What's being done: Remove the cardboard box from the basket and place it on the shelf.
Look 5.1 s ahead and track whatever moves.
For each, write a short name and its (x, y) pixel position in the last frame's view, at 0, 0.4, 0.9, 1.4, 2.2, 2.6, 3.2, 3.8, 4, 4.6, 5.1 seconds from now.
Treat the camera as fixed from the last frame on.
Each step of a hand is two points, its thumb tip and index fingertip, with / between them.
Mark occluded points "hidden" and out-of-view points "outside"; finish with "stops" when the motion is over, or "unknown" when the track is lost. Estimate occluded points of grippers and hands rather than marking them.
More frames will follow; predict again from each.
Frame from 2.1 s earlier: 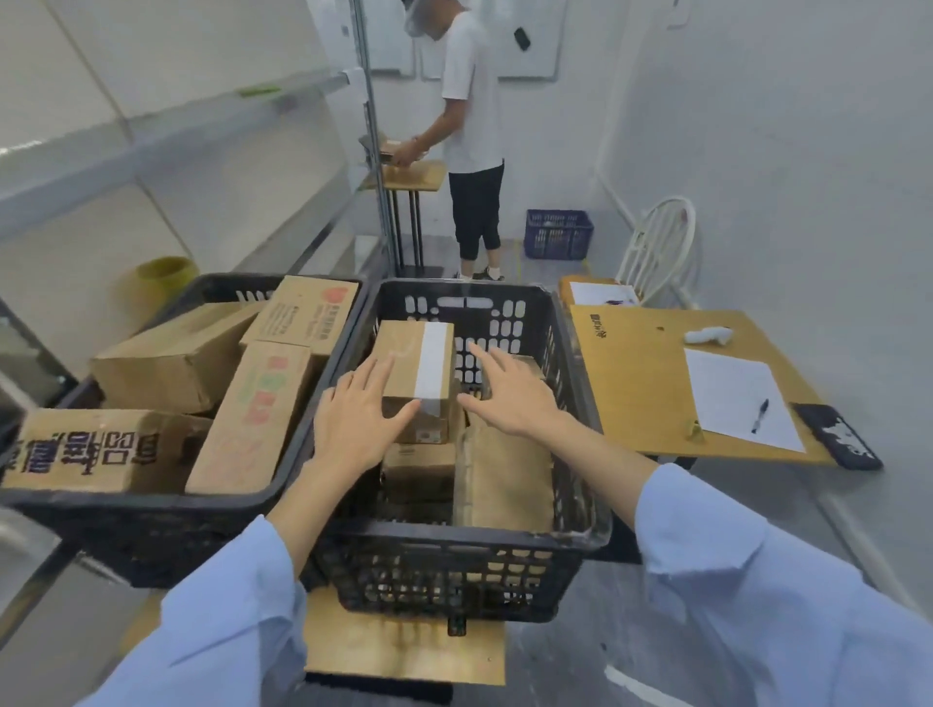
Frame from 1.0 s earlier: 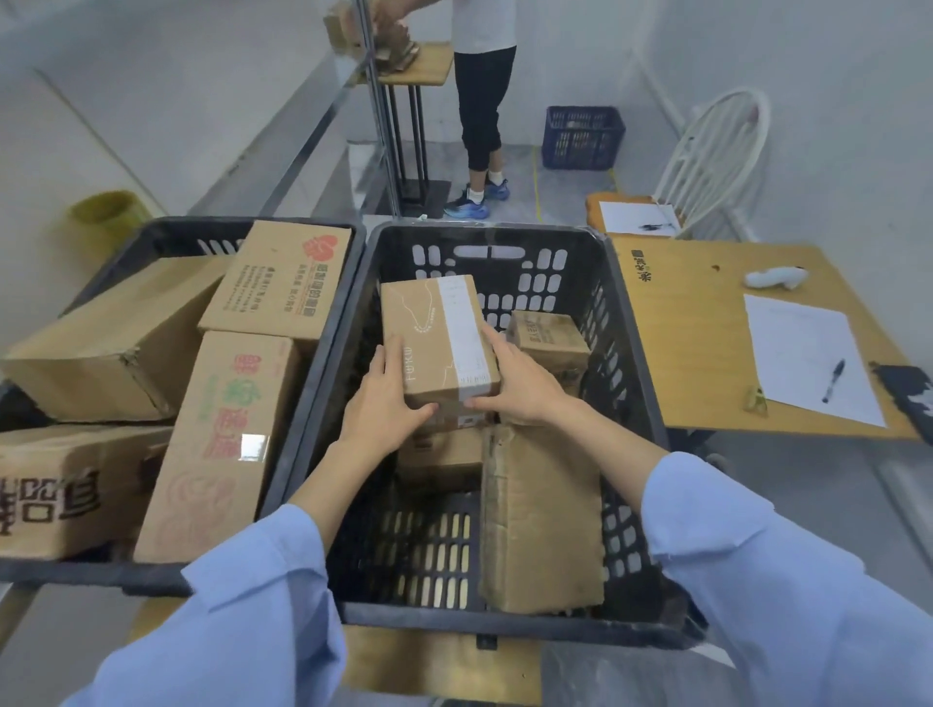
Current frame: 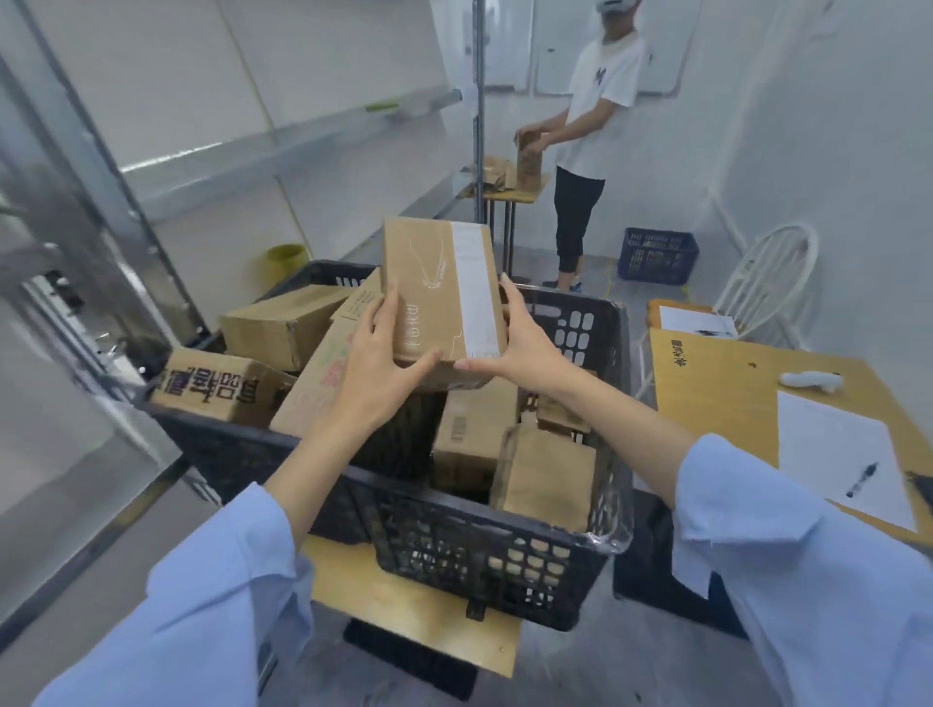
cardboard box with white tape stripe: (443, 296) (251, 333) outside outside hidden hidden hidden hidden hidden hidden hidden
left hand: (440, 345)/(392, 277) (274, 423)/(126, 324) outside unknown
right hand: (456, 363)/(501, 276) (286, 416)/(332, 285) (51, 538)/(38, 407) outside unknown

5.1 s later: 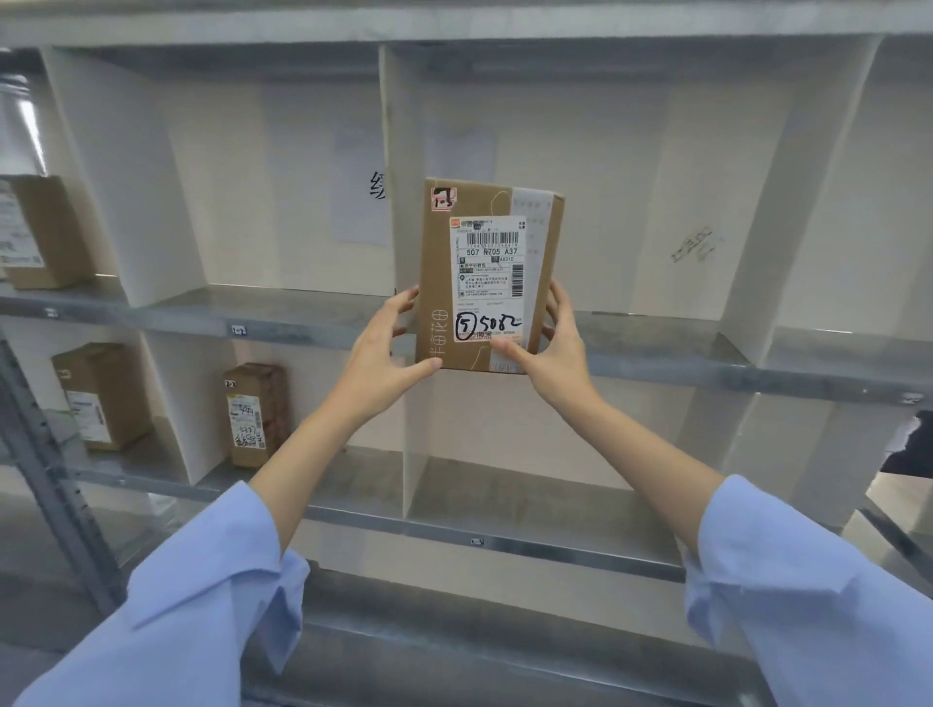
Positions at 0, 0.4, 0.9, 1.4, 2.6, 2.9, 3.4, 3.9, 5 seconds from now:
cardboard box with white tape stripe: (487, 277) (481, 253) (465, 262) (464, 262) (508, 285) stops
left hand: (441, 358)/(417, 287) (412, 341)/(394, 299) (399, 357)/(374, 311) (398, 362)/(378, 314) (928, 601)/(905, 489) outside outside unknown
right hand: (493, 340)/(547, 280) (483, 300)/(529, 243) (469, 305)/(509, 254) (476, 301)/(519, 256) outside outside unknown

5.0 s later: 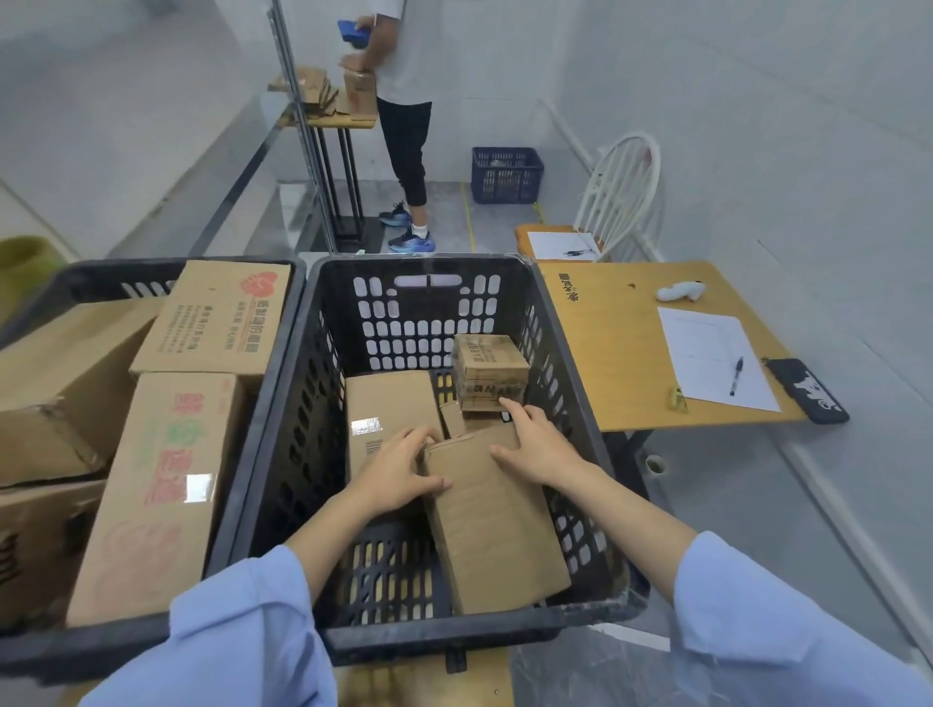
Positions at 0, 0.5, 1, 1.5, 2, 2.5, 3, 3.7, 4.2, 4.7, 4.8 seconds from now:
plain brown cardboard box with shipping label: (494, 518) (475, 493) (458, 413) (481, 389) (490, 615) hidden hidden hidden hidden hidden hidden
left hand: (452, 482)/(443, 449) (434, 461)/(427, 420) (416, 389)/(388, 332) (406, 399)/(307, 301) (369, 574)/(177, 512) unknown
right hand: (489, 444)/(503, 394) (477, 437)/(487, 399) (477, 358)/(492, 330) (497, 370)/(512, 273) (456, 474)/(476, 335) outside/(192, 464) unknown

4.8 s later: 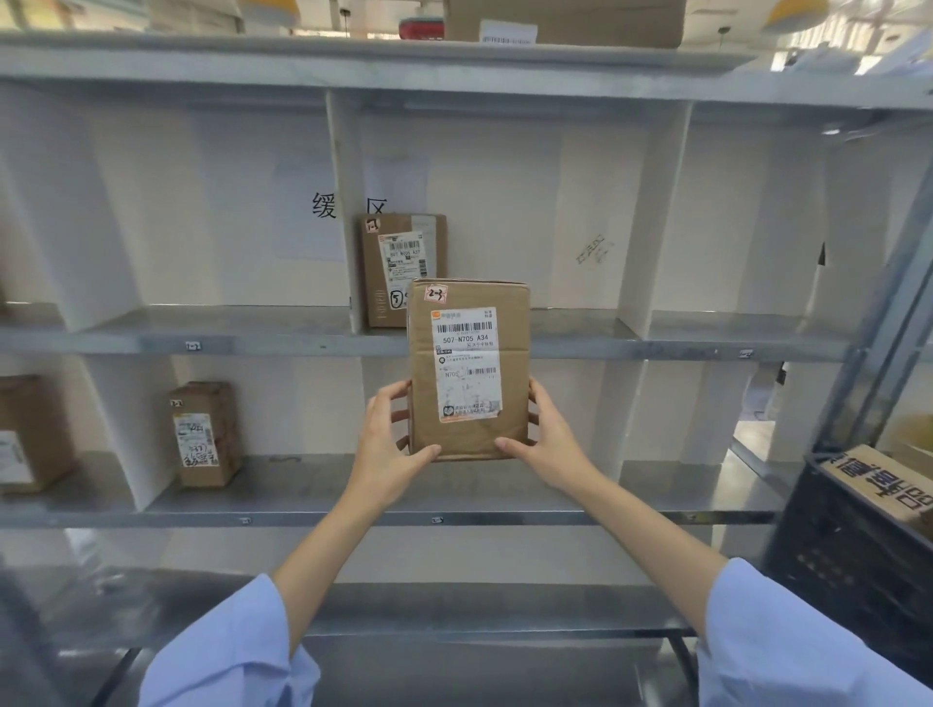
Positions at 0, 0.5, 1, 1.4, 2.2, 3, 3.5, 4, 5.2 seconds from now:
plain brown cardboard box with shipping label: (469, 370) (428, 374) (427, 415) (439, 433) (427, 432) (425, 435) (425, 435) (425, 435) hidden
left hand: (443, 446)/(414, 384) (402, 454)/(371, 394) (393, 490)/(369, 431) (400, 496)/(386, 448) (411, 472)/(399, 452) (418, 470)/(405, 446) (469, 467)/(459, 434) (702, 524)/(689, 469) outside
right hand: (496, 441)/(517, 375) (458, 439)/(483, 379) (440, 471)/(469, 420) (450, 486)/(478, 443) (441, 470)/(459, 437) (455, 470)/(474, 441) (517, 470)/(537, 443) (784, 537)/(823, 508) outside

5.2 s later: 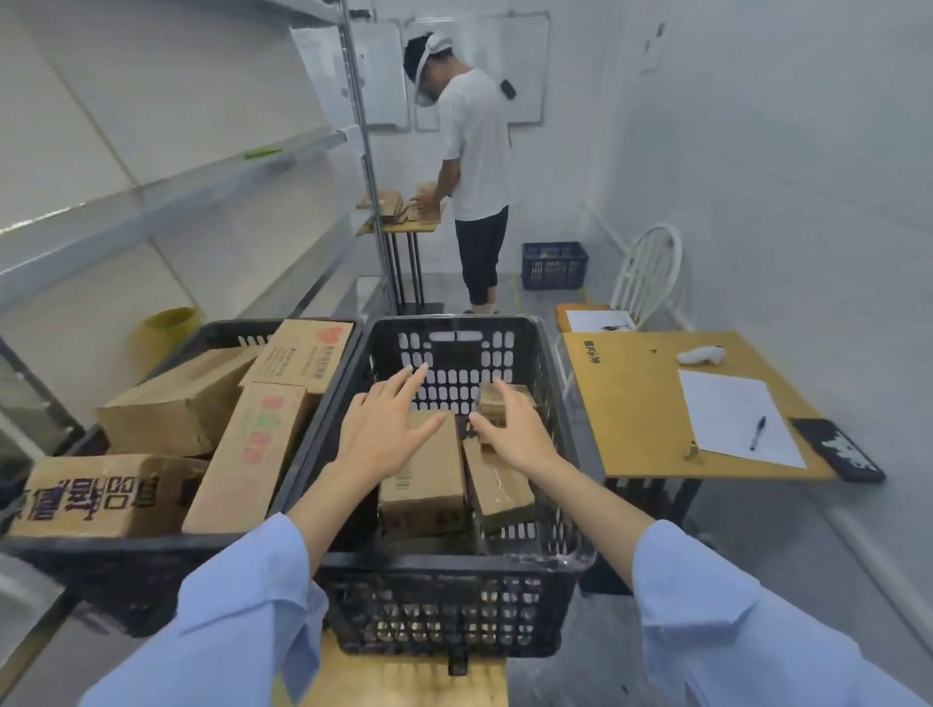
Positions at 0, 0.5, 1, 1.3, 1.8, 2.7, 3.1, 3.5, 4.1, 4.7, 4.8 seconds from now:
small printed cardboard box: (500, 399) (500, 399) (504, 407) (501, 412) (501, 411) (460, 366) (388, 355) (191, 439) outside hidden hidden
left hand: (443, 405)/(420, 355) (467, 384)/(457, 347) (493, 411)/(486, 378) (488, 421)/(483, 397) (487, 425)/(482, 400) (449, 392)/(429, 345) (385, 387)/(337, 331) (184, 491)/(99, 442) unknown
right hand: (468, 411)/(496, 375) (491, 401)/(522, 379) (497, 416)/(523, 389) (499, 414)/(517, 389) (496, 423)/(522, 393) (458, 399)/(482, 354) (390, 394)/(416, 331) (212, 461)/(255, 381) outside unknown

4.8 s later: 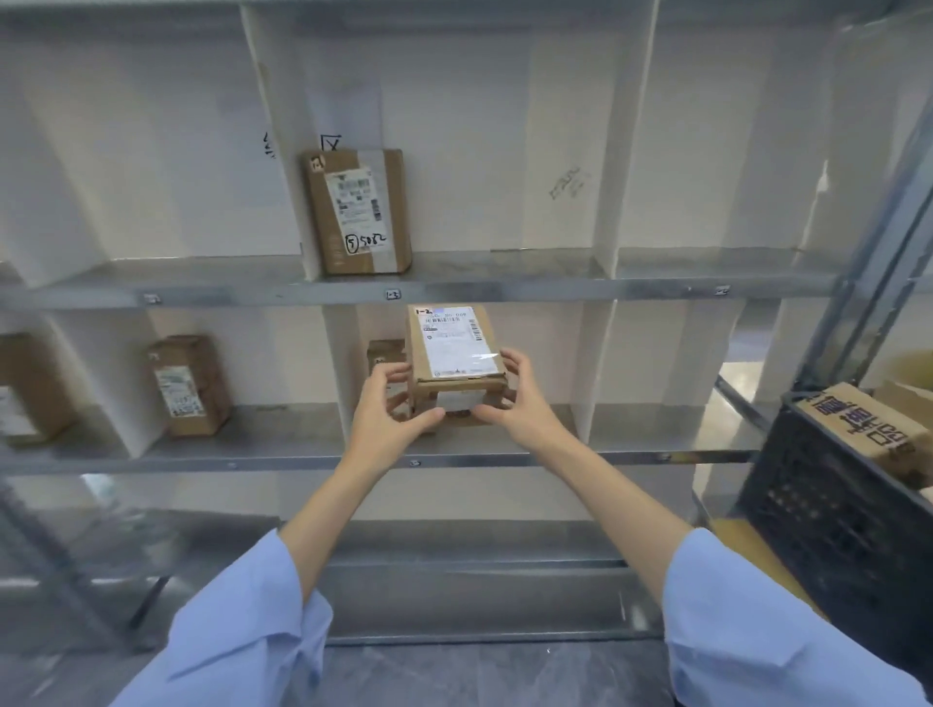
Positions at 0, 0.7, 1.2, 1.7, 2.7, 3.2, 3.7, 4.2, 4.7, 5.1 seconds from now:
small printed cardboard box: (455, 357) (289, 381) (118, 374) (44, 304) (64, 220) (56, 219) hidden hidden hidden hidden
left hand: (445, 412)/(414, 367) (317, 438)/(287, 381) (162, 440)/(104, 378) (70, 370)/(13, 312) (40, 263)/(38, 233) (88, 273)/(96, 246) (260, 310)/(295, 280) (530, 388)/(561, 338) (905, 535)/outside outside
right hand: (469, 410)/(493, 354) (329, 426)/(361, 361) (182, 411)/(229, 352) (90, 337)/(130, 295) (107, 249)/(138, 222) (136, 251)/(170, 219) (306, 302)/(338, 267) (593, 410)/(661, 375) outside outside

